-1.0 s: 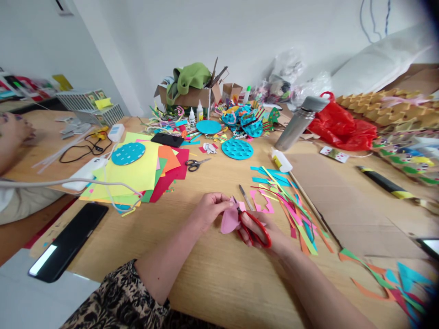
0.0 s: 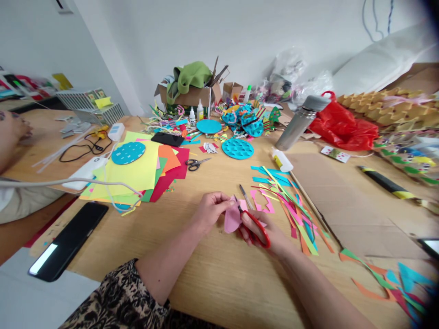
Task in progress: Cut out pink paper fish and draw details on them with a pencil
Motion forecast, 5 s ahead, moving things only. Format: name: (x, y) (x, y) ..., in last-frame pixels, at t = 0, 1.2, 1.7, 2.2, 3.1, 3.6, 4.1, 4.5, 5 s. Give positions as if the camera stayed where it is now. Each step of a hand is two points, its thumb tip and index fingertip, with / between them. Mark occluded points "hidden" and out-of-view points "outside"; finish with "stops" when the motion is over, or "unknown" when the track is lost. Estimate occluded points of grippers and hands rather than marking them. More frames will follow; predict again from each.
right hand: (239, 216)/(242, 232) (239, 213)/(240, 230) (235, 217)/(243, 231) (235, 218)/(242, 231) (234, 220)/(242, 230) (233, 220)/(242, 232) (232, 222)/(243, 231) stops

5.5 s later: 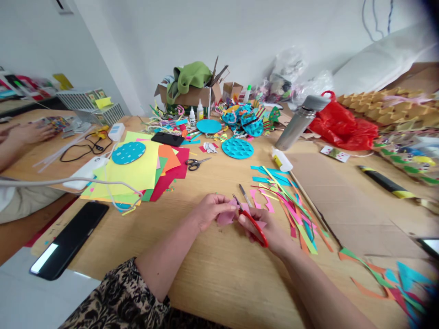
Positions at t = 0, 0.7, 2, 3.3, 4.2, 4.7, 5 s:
red-handled scissors: (249, 221) (249, 217) (246, 221) (246, 221) (247, 222) (247, 220) (246, 208)
pink paper fish cutout: (227, 217) (225, 195) (220, 197) (222, 194) (222, 194) (223, 191) (228, 182)
left hand: (240, 209)/(237, 209) (236, 201)/(233, 198) (237, 202)/(234, 202) (237, 202)/(234, 202) (237, 204)/(234, 203) (238, 201)/(234, 202) (242, 190)/(238, 191)
right hand: (233, 221)/(242, 227) (235, 212)/(243, 225) (232, 214)/(239, 231) (232, 215)/(239, 231) (231, 218)/(239, 230) (232, 215)/(239, 225) (232, 202)/(239, 212)

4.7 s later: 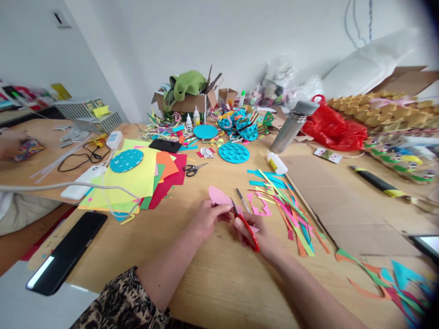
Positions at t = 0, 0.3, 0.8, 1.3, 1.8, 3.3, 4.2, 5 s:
red-handled scissors: (244, 226) (243, 213) (231, 191) (233, 196) stops
pink paper fish cutout: (220, 197) (225, 187) (221, 170) (221, 172) stops
left hand: (234, 207)/(232, 207) (238, 196)/(235, 196) (228, 176)/(224, 180) (229, 180)/(226, 183) stops
right hand: (229, 221)/(236, 230) (228, 208)/(236, 218) (219, 184)/(225, 196) (221, 190)/(227, 199) (222, 191)/(229, 201) (227, 188)/(229, 204) (225, 191)/(230, 204) (224, 190)/(230, 204)

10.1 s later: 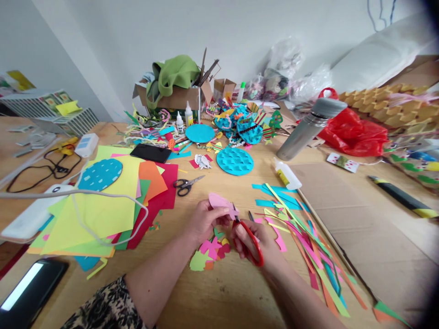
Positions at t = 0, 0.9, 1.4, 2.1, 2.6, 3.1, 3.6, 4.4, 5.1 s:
left hand: (233, 209)/(232, 211) (230, 212)/(229, 215) (232, 213)/(231, 216) (231, 214)/(229, 220) (231, 215)/(228, 219) (231, 213)/(229, 217) stops

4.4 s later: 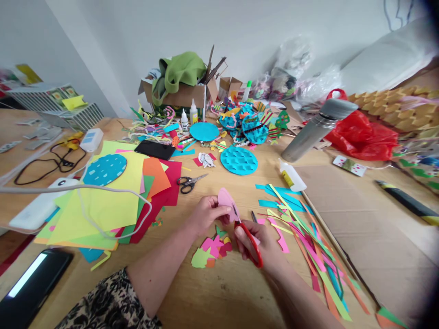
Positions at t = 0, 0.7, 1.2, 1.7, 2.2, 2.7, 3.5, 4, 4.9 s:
pink paper fish cutout: (227, 202) (228, 203) (228, 203) (228, 203) (228, 205) (228, 205) (229, 205) (229, 208) (237, 213)
right hand: (229, 230)/(240, 243) (230, 228)/(239, 243) (230, 229)/(237, 242) (230, 228)/(237, 242) (230, 229)/(236, 241) (231, 228)/(237, 242) (230, 228)/(238, 243) (230, 229)/(237, 242) (241, 222)/(240, 239)

